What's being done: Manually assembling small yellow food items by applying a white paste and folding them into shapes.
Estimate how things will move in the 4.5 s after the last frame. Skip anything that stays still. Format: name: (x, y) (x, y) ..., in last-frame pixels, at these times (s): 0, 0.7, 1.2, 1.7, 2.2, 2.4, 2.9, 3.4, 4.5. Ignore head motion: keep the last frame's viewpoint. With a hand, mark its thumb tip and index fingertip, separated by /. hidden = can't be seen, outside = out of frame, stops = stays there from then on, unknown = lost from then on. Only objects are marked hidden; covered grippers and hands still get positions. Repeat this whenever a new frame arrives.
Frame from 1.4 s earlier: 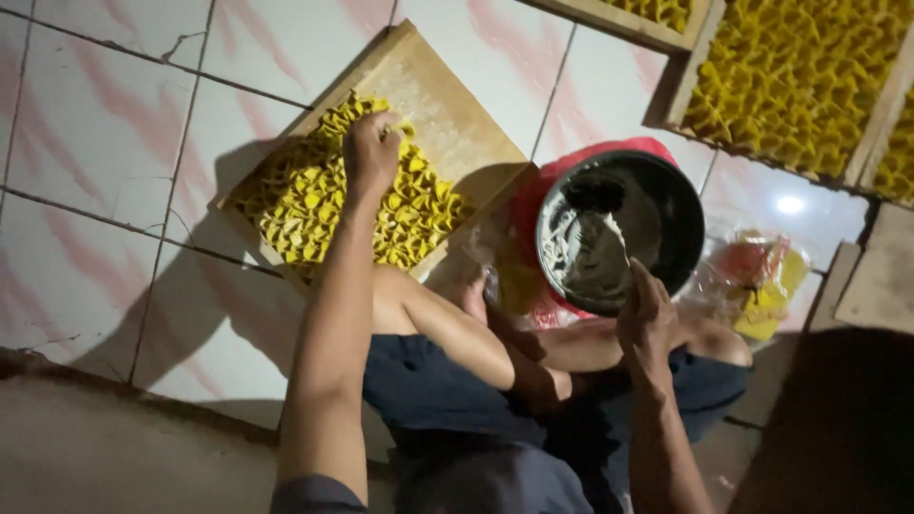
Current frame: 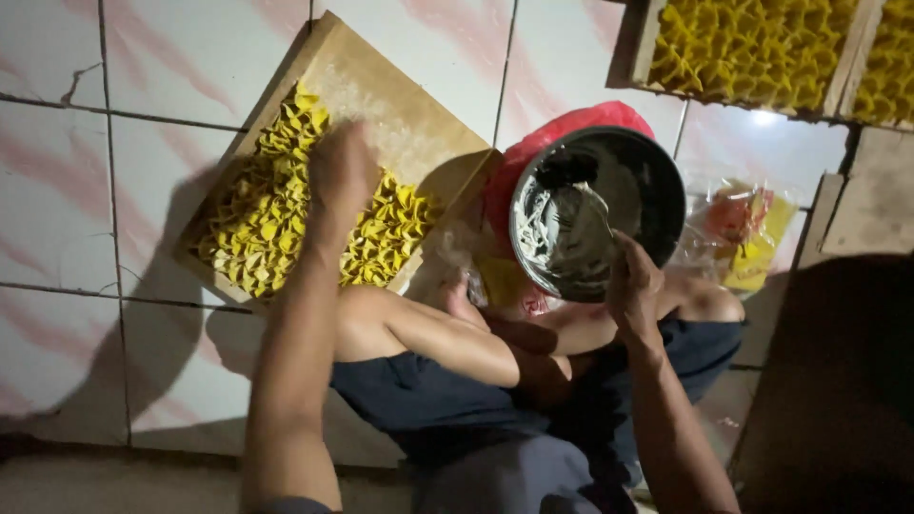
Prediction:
metal spoon: (603, 216) (649, 247) (627, 258) (627, 262) (627, 267) (625, 254) (613, 266) (613, 275) (610, 293)
square yellow wrapper: hidden hidden (506, 331) (505, 325) (507, 306) (515, 302) (531, 307) (532, 305) (548, 273)
left hand: (372, 151)/(369, 141) (500, 299)/(498, 297) (497, 317)/(501, 307) (482, 305)/(482, 302) (494, 289)/(495, 286) (499, 293)/(487, 286) (527, 289)/(525, 286) (518, 285)/(514, 284) (516, 265)/(534, 245)
right hand: (630, 247)/(621, 220) (652, 279)/(650, 262) (657, 268)/(652, 269) (629, 234)/(637, 235) (654, 265)/(642, 262) (658, 252)/(657, 263) (635, 258)/(635, 265) (632, 279)/(618, 270) (661, 340)/(640, 306)

